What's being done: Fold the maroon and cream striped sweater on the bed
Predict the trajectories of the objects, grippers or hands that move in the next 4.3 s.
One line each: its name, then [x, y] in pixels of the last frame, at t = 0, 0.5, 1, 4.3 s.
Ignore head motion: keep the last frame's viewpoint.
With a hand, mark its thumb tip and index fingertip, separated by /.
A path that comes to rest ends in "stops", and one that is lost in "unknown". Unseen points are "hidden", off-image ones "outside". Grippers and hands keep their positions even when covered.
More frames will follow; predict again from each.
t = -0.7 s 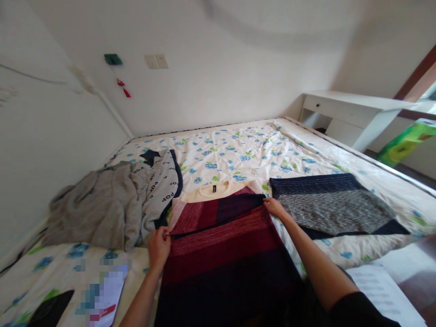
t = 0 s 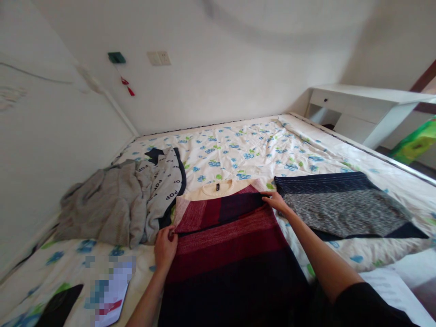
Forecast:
right hand: [263, 197]/[260, 192] [264, 200]/[262, 197] [264, 198]/[261, 194] [273, 234]/[283, 238]

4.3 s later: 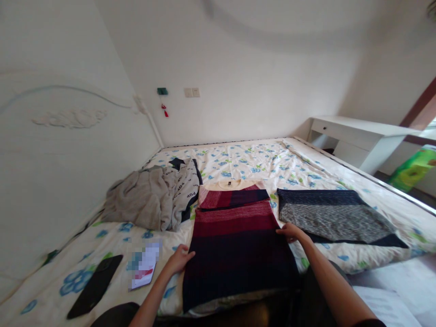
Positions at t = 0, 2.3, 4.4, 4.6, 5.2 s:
right hand: [275, 234]/[283, 237] [275, 225]/[275, 220] unknown

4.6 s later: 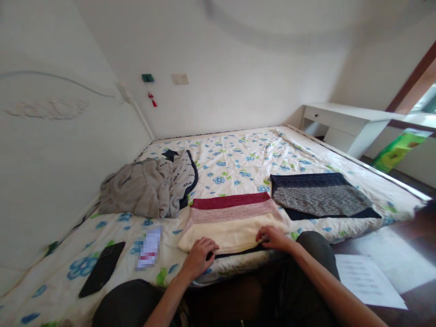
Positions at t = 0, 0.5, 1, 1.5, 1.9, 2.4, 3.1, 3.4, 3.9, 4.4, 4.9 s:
left hand: [210, 253]/[217, 248] [216, 261]/[221, 260] [189, 218]/[189, 214] [198, 202]/[196, 202] [192, 199]/[190, 197] [196, 205]/[193, 208] [194, 221]/[193, 210] [205, 214]/[206, 206] stops
right hand: [266, 240]/[258, 237] [261, 249]/[255, 247] [265, 209]/[262, 207] [266, 196]/[270, 195] [266, 192]/[267, 195] [265, 204]/[270, 206] [270, 210]/[274, 205] [241, 210]/[242, 199] [206, 212]/[208, 204] [230, 205]/[235, 197] [257, 199]/[262, 193]

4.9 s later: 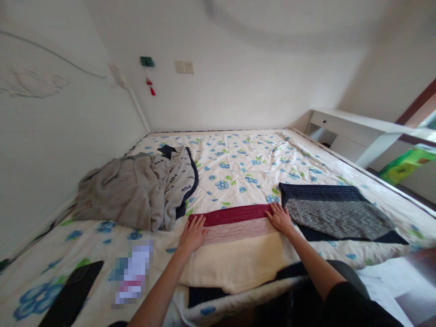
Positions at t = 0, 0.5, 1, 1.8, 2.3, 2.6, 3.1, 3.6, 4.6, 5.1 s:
left hand: [206, 228]/[205, 218] [207, 228]/[206, 218] [206, 228]/[205, 218] [206, 228]/[205, 218] [211, 224]/[212, 214] [229, 220]/[229, 211] [207, 222]/[205, 212] unknown
right hand: [266, 211]/[271, 203] [231, 214]/[233, 203] [223, 220]/[225, 209] [266, 212]/[269, 203] [264, 215]/[266, 204] [233, 221]/[232, 210] [261, 214]/[262, 205] [285, 224]/[286, 218] [288, 254]/[288, 248] [284, 242]/[288, 238]

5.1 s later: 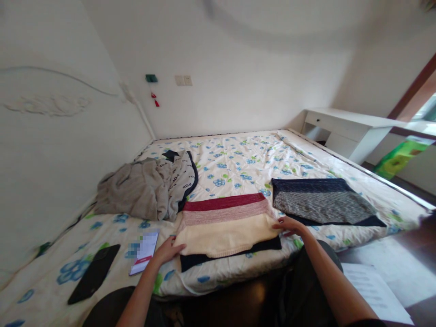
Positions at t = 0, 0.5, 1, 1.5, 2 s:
left hand: [186, 246]/[184, 242] [178, 240]/[178, 238] [207, 256]/[212, 251] [206, 257]/[210, 256] [209, 255]/[209, 256]

